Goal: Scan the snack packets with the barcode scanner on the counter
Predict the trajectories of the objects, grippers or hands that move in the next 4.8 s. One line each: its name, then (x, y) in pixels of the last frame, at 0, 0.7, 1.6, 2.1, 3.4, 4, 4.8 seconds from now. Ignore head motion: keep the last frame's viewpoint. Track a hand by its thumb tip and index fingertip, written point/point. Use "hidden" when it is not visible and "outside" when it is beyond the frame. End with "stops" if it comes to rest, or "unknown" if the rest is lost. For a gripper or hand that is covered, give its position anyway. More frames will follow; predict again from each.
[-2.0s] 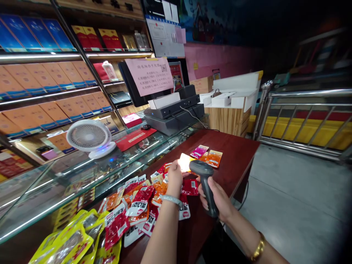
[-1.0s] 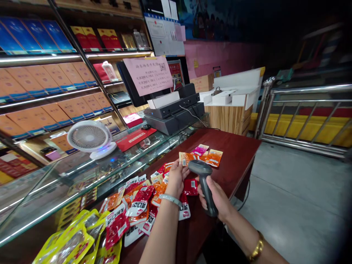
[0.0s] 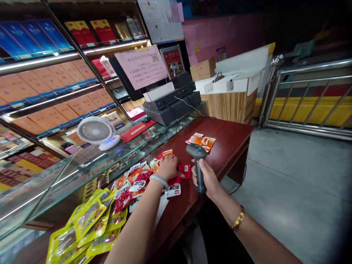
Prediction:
dark gray barcode scanner: (198, 162) (191, 165) (191, 166) (203, 164) (191, 167) (201, 164) (192, 168)
red and white snack packet: (182, 172) (179, 155) (175, 157) (186, 145) (191, 143) stops
orange snack packet: hidden (166, 156) (166, 156) (166, 156) (176, 146) (193, 139) (193, 139)
orange snack packet: hidden hidden hidden hidden hidden (154, 167) (172, 148)
left hand: (183, 174)/(178, 163) (179, 156)/(179, 150) (180, 155)/(179, 152) (190, 142)/(190, 144) (171, 145)/(171, 148) (184, 142)/(184, 140) (168, 147)/(168, 147)
right hand: (201, 159)/(194, 162) (190, 163)/(192, 169) (191, 167)/(192, 173) (201, 161)/(201, 166) (190, 165)/(191, 170) (199, 161)/(199, 166) (191, 165)/(192, 170)

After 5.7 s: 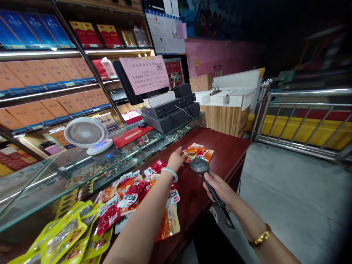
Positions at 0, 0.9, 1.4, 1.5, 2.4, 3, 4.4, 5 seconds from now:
dark gray barcode scanner: (204, 176) (191, 183) (202, 182) (204, 185) (209, 180) (201, 202) (223, 202) (213, 205)
red and white snack packet: (173, 195) (171, 175) (188, 183) (185, 177) (197, 149) (201, 148) stops
large orange snack packet: (168, 223) (168, 223) (168, 223) (168, 223) (168, 223) (164, 223) (200, 169) (202, 168)
orange snack packet: hidden hidden (156, 180) (156, 180) (156, 180) (156, 180) (156, 180) (170, 180)
left hand: (187, 152)/(184, 147) (173, 162)/(174, 168) (189, 179)/(187, 173) (188, 173)/(185, 171) (188, 148)/(187, 148) (162, 213)/(158, 204) (194, 175)/(194, 168) (171, 184)/(165, 176)
right hand: (205, 172)/(202, 177) (192, 181)/(191, 188) (203, 180)/(202, 186) (205, 183)/(204, 189) (209, 176)/(207, 182) (200, 204)/(200, 208) (223, 200)/(222, 209) (213, 204)/(211, 210)

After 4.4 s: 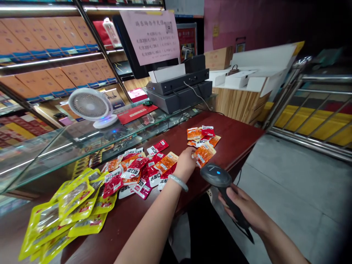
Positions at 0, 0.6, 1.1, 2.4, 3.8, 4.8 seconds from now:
dark gray barcode scanner: (224, 188) (213, 189) (200, 173) (205, 187) (205, 185) (193, 160)
orange snack packet: (166, 162) (172, 161) (178, 157) (203, 146) stops
red and white snack packet: (167, 180) (167, 180) (167, 180) (169, 181) (182, 170) (178, 156)
red and white snack packet: (158, 147) (158, 147) (158, 147) (158, 147) (158, 147) (164, 139)
left hand: (196, 158)/(197, 152) (172, 164)/(166, 156) (175, 164)/(173, 156) (170, 176)/(159, 173) (180, 175)/(176, 166) (165, 146)/(160, 138)
right hand: (224, 187)/(221, 194) (213, 188)/(209, 193) (201, 172)/(198, 178) (205, 186)/(204, 191) (205, 184)/(206, 193) (193, 155)/(192, 163)

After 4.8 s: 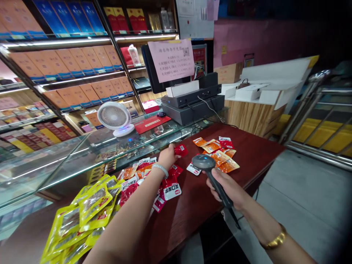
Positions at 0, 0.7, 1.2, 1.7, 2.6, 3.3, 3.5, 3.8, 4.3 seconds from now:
dark gray barcode scanner: (211, 174) (212, 171) (203, 182) (201, 184) (197, 180) (205, 180) (203, 177) (200, 177) (205, 182)
red and white snack packet: (179, 150) (196, 156) (190, 157) (190, 157) (190, 157) hidden hidden hidden hidden
red and white snack packet: (171, 188) (171, 188) (171, 188) (170, 182) hidden (192, 154) (192, 154) (192, 154) hidden
red and white snack packet: (175, 171) (175, 171) (175, 171) (175, 171) hidden (178, 165) (180, 164) (180, 162) (186, 158)
left hand: (179, 157)/(174, 149) (190, 158)/(187, 149) (176, 182)/(168, 170) (175, 174)/(168, 166) unknown
right hand: (211, 169)/(209, 177) (211, 166)/(208, 173) (202, 177)/(200, 183) (199, 179)/(197, 184) (197, 177)/(194, 183) (206, 175)/(204, 184) (203, 174)/(201, 181) (200, 173)/(198, 179) (204, 179)/(201, 184)

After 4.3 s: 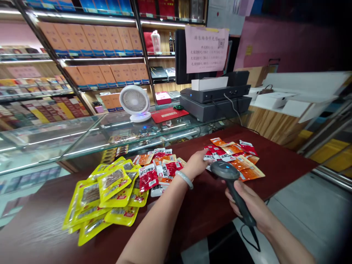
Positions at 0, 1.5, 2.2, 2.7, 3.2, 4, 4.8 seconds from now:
dark gray barcode scanner: (232, 183) (216, 190) (226, 192) (222, 194) (222, 195) (214, 191) (210, 185)
red and white snack packet: (173, 169) (191, 161) (200, 150) stops
magenta snack packet: (184, 190) (184, 190) (184, 190) (184, 190) (195, 166) (192, 154) (216, 161)
left hand: (212, 161)/(210, 150) (186, 162)/(188, 155) (198, 165)/(199, 154) (187, 178)/(186, 172) (188, 157)/(186, 155) (179, 148)/(176, 148) (197, 163)/(195, 150)
right hand: (233, 180)/(225, 184) (219, 187)/(211, 189) (229, 192)/(222, 194) (224, 196)/(218, 199) (224, 196)/(219, 200) (217, 191)/(213, 196) (213, 184)/(209, 190)

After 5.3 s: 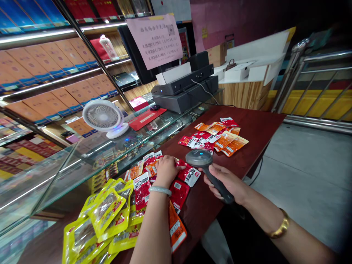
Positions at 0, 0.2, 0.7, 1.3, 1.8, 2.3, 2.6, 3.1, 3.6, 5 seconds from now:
dark gray barcode scanner: (207, 169) (206, 173) (198, 172) (207, 169) (205, 173) (205, 173) (207, 172) (207, 173) (212, 170) (207, 175)
red and white snack packet: (187, 172) (180, 161) (177, 156) (203, 141) stops
orange snack packet: (172, 165) (172, 165) (172, 165) (172, 165) (175, 165) (176, 169) (179, 165) (179, 162) (184, 146) (194, 141)
orange snack packet: hidden hidden hidden hidden hidden hidden (178, 185) (178, 185) (178, 185) (185, 165)
left hand: (182, 165)/(176, 164) (175, 154)/(174, 158) (175, 151)/(176, 152) (176, 158)/(177, 152) (181, 168)/(173, 160) (177, 171)/(169, 167) (178, 165)/(174, 160) (177, 160)/(177, 158) (181, 151)/(180, 151) (181, 163)/(184, 156)
right hand: (209, 166)/(206, 174) (208, 171)/(204, 177) (199, 170)/(200, 177) (208, 167)/(205, 173) (207, 170)/(204, 177) (207, 171)/(204, 178) (208, 171)/(206, 177) (208, 173)/(206, 178) (213, 169)/(211, 176) (209, 175)/(208, 180)

